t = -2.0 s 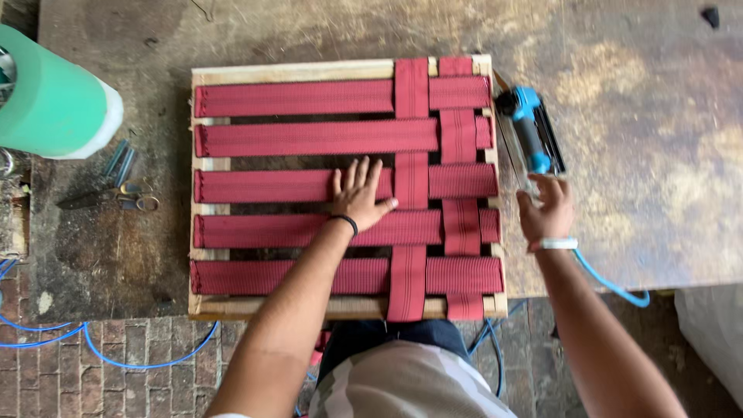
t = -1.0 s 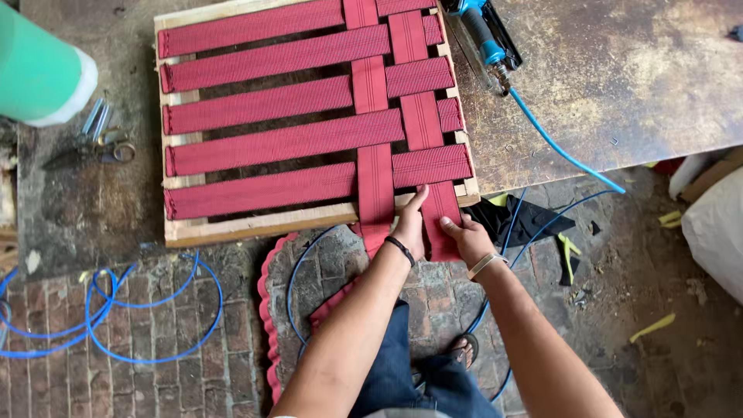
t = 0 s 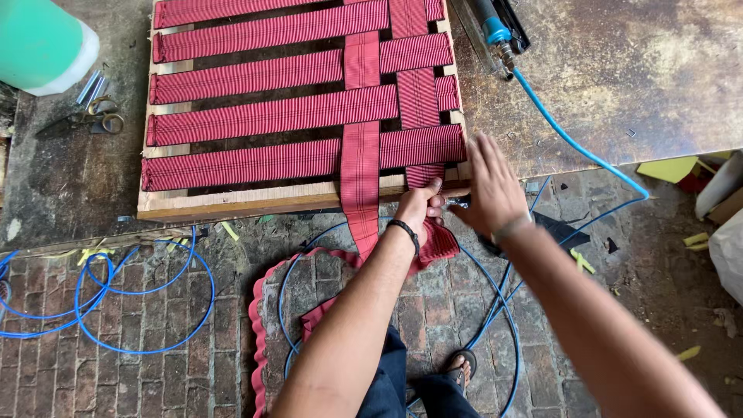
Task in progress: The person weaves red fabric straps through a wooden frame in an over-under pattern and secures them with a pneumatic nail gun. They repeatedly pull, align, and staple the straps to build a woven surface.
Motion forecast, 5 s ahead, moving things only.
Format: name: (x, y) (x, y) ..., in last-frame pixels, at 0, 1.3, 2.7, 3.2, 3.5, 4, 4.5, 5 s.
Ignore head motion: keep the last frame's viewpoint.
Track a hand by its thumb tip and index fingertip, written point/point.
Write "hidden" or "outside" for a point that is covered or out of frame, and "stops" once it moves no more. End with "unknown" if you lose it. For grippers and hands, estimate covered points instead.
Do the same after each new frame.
blue pneumatic nail gun: (497, 23) (497, 23) (547, 131) (500, 228) (485, 228) (453, 220) (475, 211) (460, 136)
red woven cross strap: (418, 99) (416, 93) (434, 100) (438, 116) (441, 117) (442, 114) (444, 114) (429, 96)
left hand: (438, 181)/(438, 190) (426, 213)/(432, 227) (448, 227)/(448, 234) (448, 219)/(449, 222) (452, 219)/(453, 224) (450, 218)/(453, 222) (454, 223)/(457, 226) (447, 228)/(442, 219)
right hand: (450, 208)/(474, 139) (440, 187)/(433, 122) (534, 175)/(530, 170) (485, 261)/(488, 266) (469, 259)/(476, 262) (444, 258)/(451, 261) (460, 240)/(470, 244) (455, 175)/(477, 135)

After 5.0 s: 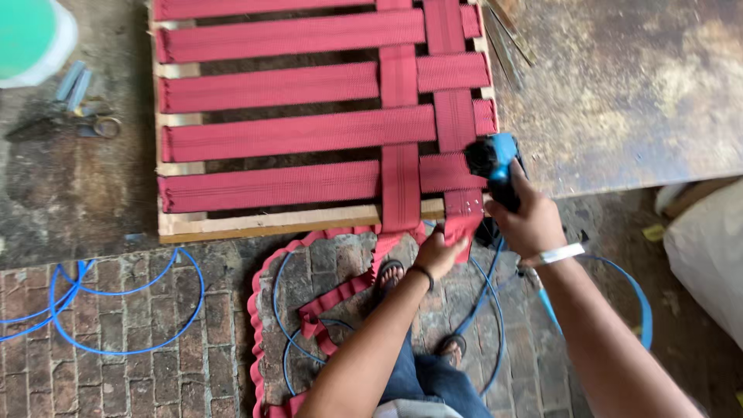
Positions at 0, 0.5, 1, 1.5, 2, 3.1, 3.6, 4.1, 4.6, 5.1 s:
blue pneumatic nail gun: (499, 172) (476, 113) (476, 113) (476, 113) (476, 113) (476, 113) (461, 94) (476, 266) (456, 260) (428, 257)
red woven cross strap: (454, 114) (450, 129) stops
red woven cross strap: (398, 99) (405, 86) (421, 83) (411, 91) (403, 96) (407, 139) (405, 112) (406, 118) (408, 124) (410, 124)
left hand: (463, 239)/(455, 228) (419, 179)/(407, 171) (416, 114)/(443, 135) (419, 134)/(420, 140) (414, 157)/(423, 173) (414, 219)/(416, 234) (420, 232)/(419, 227) (423, 239)/(424, 239) stops
right hand: (488, 204)/(509, 166) (428, 192)/(443, 169) (432, 192)/(426, 198) (451, 227)/(457, 168) (431, 205)/(441, 145) (440, 227)/(447, 149) (446, 134)/(471, 77) (467, 290)/(470, 293) (454, 284)/(454, 281) (426, 282)/(440, 294)

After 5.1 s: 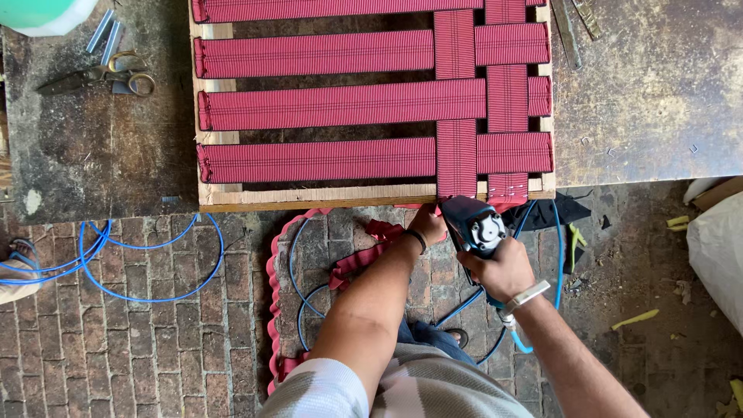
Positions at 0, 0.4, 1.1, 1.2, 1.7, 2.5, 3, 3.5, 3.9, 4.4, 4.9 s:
wooden frame with red webbing: (371, 70) (371, 70) (371, 70) (371, 70) (371, 70) (371, 70) (371, 70) (370, 88) (380, 81) (383, 106) (383, 106)
blue pneumatic nail gun: (476, 235) (479, 224) (520, 231) (521, 231) (559, 173) (478, 3) (487, 34) stops
large metal scissors: (102, 77) (102, 77) (102, 77) (102, 77) (102, 77) (102, 77) (102, 77) (78, 94) (76, 79) (466, 153) (593, 243)
red woven cross strap: (507, 98) (507, 98) (507, 98) (507, 98) (507, 98) (507, 98) (507, 98) (507, 98) (507, 98) (507, 98) (466, 116)
red woven cross strap: (455, 87) (449, 89) (453, 88) (458, 90) (448, 75) (442, 72) stops
left hand: (453, 208)/(455, 209) (454, 211)/(456, 215) (458, 212)/(460, 218) (463, 211)/(465, 221) (441, 220)/(437, 217) (354, 227)/(359, 225) (152, 117)/(149, 122) (137, 91)/(112, 97) (149, 115)/(147, 109) (469, 192)/(476, 159) (478, 227)/(443, 216)
right hand: (461, 255)/(473, 268) (466, 245)/(478, 255) (501, 247)/(503, 245) (501, 247)/(501, 237) (541, 196)/(550, 170) (456, 62)/outside (415, 104)/(427, 55) (391, 134)/(403, 99) (400, 130)/(409, 103) (473, 225)/(444, 210) (605, 275)/(615, 268)

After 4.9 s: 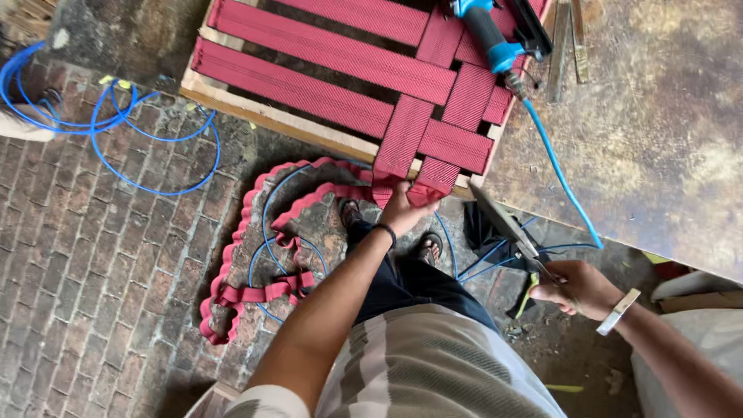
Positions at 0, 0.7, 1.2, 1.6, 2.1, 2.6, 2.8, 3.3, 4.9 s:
large metal scissors: (520, 242) (488, 202) (479, 199) (472, 199) (471, 193) (482, 189) (486, 186) (440, 169) outside
red woven cross strap: (469, 95) (477, 91) (476, 92) (480, 77) stops
red woven cross strap: (416, 99) (416, 99) (416, 99) (416, 99) (418, 102) (418, 91) (419, 91) (418, 90) (501, 61)
long loose red strap: hidden hidden hidden (426, 216) (392, 205) (389, 208) (388, 206) (389, 205) outside
left hand: (436, 202)/(410, 182) (433, 202)/(429, 202) (434, 201)/(428, 200) (428, 208)/(418, 212) (394, 180)/(387, 179) (384, 178)/(383, 184) (382, 177)/(381, 184) (380, 178)/(381, 187) outside
right hand: (531, 291)/(547, 292) (513, 238)/(534, 236) (504, 232)/(526, 231) (497, 229)/(505, 231) (504, 221)/(511, 227) (520, 217)/(522, 218) (530, 214)/(534, 213) (462, 195)/(480, 195) (163, 20)/(200, 16)

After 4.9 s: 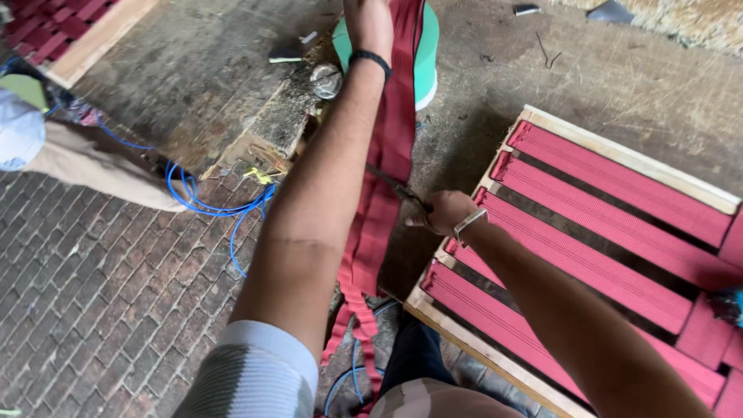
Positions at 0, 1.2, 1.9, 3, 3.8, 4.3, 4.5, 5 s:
blue pneumatic nail gun: (729, 307) outside outside outside outside outside outside outside
large metal scissors: (404, 193) (428, 175) stops
red woven cross strap: (708, 325) (708, 325) (700, 353) (734, 383) (727, 371) (698, 335) stops
long loose red strap: (385, 174) (460, 176) stops
long loose red strap: (365, 197) (447, 168) stops
right hand: (406, 223)/(431, 217) outside outside outside outside outside outside outside

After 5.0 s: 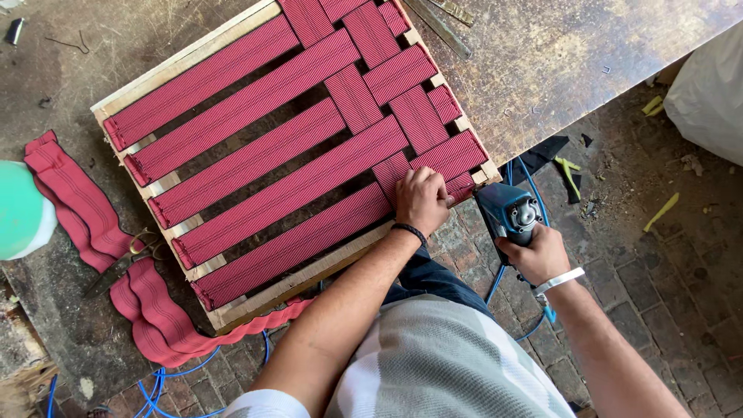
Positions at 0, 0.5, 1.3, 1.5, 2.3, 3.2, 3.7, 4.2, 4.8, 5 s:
blue pneumatic nail gun: (511, 218) (491, 220) (479, 228) (460, 238) (378, 115) (379, 121) stops
large metal scissors: (125, 260) (125, 260) (125, 260) (125, 260) (125, 260) (115, 281) (113, 289) (126, 280) (102, 317) (102, 317)
red woven cross strap: (418, 116) (357, 81) stops
long loose red strap: (118, 244) (118, 244) (118, 244) (118, 244) (118, 244) (137, 271) (128, 262) (272, 258) (407, 253) (397, 257)
left hand: (440, 199)/(439, 198) (413, 184)/(429, 183) (372, 189)/(384, 183) (357, 191)/(368, 185) (215, 272)/(210, 264) (129, 281)/(110, 282) (133, 288)/(108, 284) (137, 284)/(117, 276) (283, 289)/(282, 282) (323, 265)/(321, 255)
right hand: (501, 242)/(513, 249) (484, 247)/(500, 249) (476, 260)/(490, 261) (455, 267)/(477, 265) (365, 151)/(354, 132) (101, 224)/(118, 219) (105, 214)/(97, 206) (272, 225)/(262, 227) (418, 246)/(408, 231) (404, 252)/(391, 234)

